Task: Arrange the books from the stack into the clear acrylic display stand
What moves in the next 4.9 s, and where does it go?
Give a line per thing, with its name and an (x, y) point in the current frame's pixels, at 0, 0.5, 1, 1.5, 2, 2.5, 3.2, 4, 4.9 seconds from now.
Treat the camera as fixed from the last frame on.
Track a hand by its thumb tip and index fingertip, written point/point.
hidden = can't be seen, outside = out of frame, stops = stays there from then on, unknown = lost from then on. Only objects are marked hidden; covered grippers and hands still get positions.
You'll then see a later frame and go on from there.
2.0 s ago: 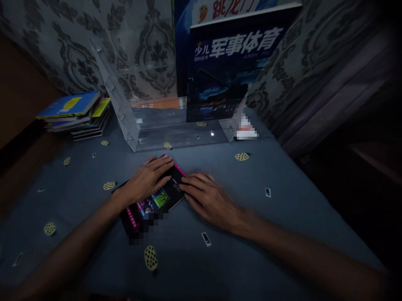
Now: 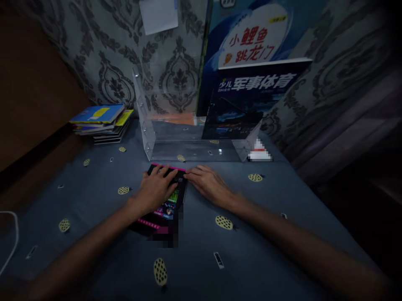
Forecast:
black and magenta book: (160, 198) (156, 189) (156, 189) (155, 190) (154, 190) (152, 194) (156, 192) (155, 192) (185, 192)
left hand: (176, 183)/(178, 171) (169, 173)/(169, 163) (169, 177)/(178, 171) (163, 208)/(178, 204) (157, 239)/(172, 225) (137, 237)/(147, 220) (136, 212)/(140, 198) (148, 174)/(152, 167) (192, 176)/(195, 170)
right hand: (189, 180)/(182, 179) (180, 168)/(176, 168) (184, 193)/(171, 191) (176, 228)/(168, 227) (177, 226)/(172, 229) (177, 225)/(170, 227) (178, 224)/(169, 227) (182, 215)/(170, 214) (219, 193)/(210, 188)

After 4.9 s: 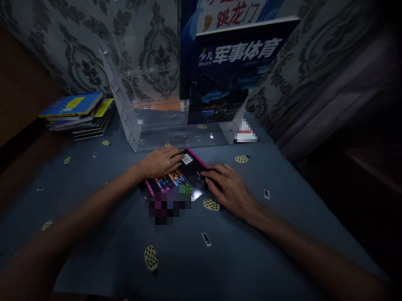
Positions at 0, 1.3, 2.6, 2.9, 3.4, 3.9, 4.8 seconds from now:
black and magenta book: (174, 180) (176, 184) (173, 188) (174, 192) (175, 189) (179, 166) (194, 184)
left hand: (180, 163)/(183, 158) (200, 203)/(195, 183) (180, 178)/(179, 165) (180, 179)/(175, 161) (174, 168)/(169, 168) (164, 148)/(157, 150) (172, 160)/(171, 160)
right hand: (206, 178)/(198, 174) (196, 163)/(188, 156) (200, 176)/(192, 165) (200, 178)/(192, 162) (202, 171)/(198, 157) (192, 191)/(192, 193) (214, 164)/(207, 148)

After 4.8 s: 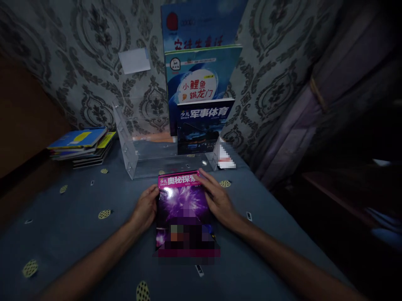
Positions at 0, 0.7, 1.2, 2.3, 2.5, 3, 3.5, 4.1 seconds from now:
black and magenta book: (184, 209) (183, 195) (185, 182) (209, 119) (206, 121) (200, 120) (199, 130) (200, 129)
left hand: (164, 187)/(164, 186) (159, 166)/(162, 168) (165, 170)/(165, 165) (202, 116)/(190, 113) (199, 119)/(187, 113) (189, 116)/(174, 107) (184, 124)/(175, 114) (182, 131)/(177, 129)
right hand: (200, 190)/(193, 176) (197, 195)/(195, 195) (198, 183)/(194, 173) (225, 118)/(220, 116) (221, 122)/(216, 120) (215, 123)/(210, 115) (217, 125)/(220, 119) (222, 124)/(216, 123)

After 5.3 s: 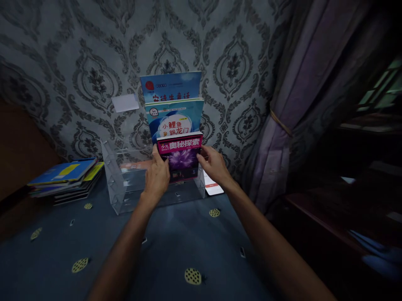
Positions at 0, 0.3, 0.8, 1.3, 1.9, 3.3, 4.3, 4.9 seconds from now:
left hand: (165, 160)/(156, 144) (165, 160)/(155, 136) (165, 160)/(156, 136) (164, 159)/(153, 142) (162, 157)/(155, 143) (164, 153)/(152, 141) (100, 143)/(95, 138) (90, 175)/(81, 170)
right hand: (197, 155)/(193, 147) (197, 156)/(193, 147) (198, 156)/(194, 144) (197, 154)/(191, 137) (197, 154)/(191, 142) (202, 150)/(195, 149) (205, 146)/(198, 143) (182, 167)/(171, 160)

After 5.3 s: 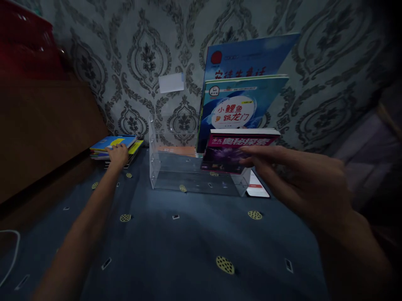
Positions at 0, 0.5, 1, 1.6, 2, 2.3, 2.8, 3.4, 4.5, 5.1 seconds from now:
blue book with yellow patch: (114, 143) (114, 148) (113, 148) (112, 156) (112, 161) (112, 170) (116, 190) (118, 195) (122, 217) (131, 231)
left hand: (124, 151)/(123, 146) (116, 161)/(117, 156) (120, 156)/(120, 146) (115, 166)/(119, 154) (114, 177)/(119, 162) (112, 188)/(118, 171) (112, 204)/(124, 191) (122, 177)/(120, 172) (131, 194)/(132, 187) (141, 203)/(143, 195)
right hand: (249, 159)/(236, 152) (253, 159)/(243, 151) (252, 161)/(241, 156) (246, 164)/(233, 159) (242, 165)/(229, 159) (241, 166)/(228, 161) (237, 166)/(224, 163) (188, 201)/(183, 202) (178, 210)/(172, 204) (179, 210)/(172, 204)

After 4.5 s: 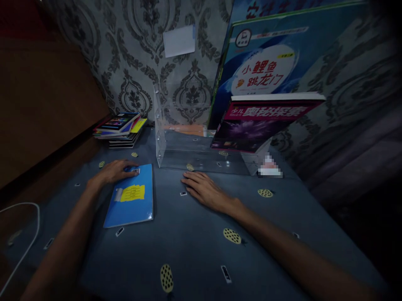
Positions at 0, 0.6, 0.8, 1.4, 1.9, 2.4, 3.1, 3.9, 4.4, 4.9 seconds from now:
blue book with yellow patch: (131, 194) (141, 206) (148, 212) (171, 225) (172, 225) (194, 222) (206, 215) (212, 208) stops
left hand: (139, 173)/(138, 166) (149, 181)/(150, 174) (156, 185)/(158, 176) (178, 189)/(177, 183) (137, 226)/(154, 202) (163, 224)/(179, 201) (201, 194)/(209, 183) (241, 227)/(239, 205) stops
right hand: (187, 188)/(180, 182) (187, 188)/(180, 182) (187, 188)/(181, 182) (205, 196)/(195, 189) (218, 202)/(208, 194) (228, 202)/(217, 192) (245, 196)/(231, 186) (255, 198)/(242, 191) (256, 198)/(243, 192) (253, 203)/(243, 194)

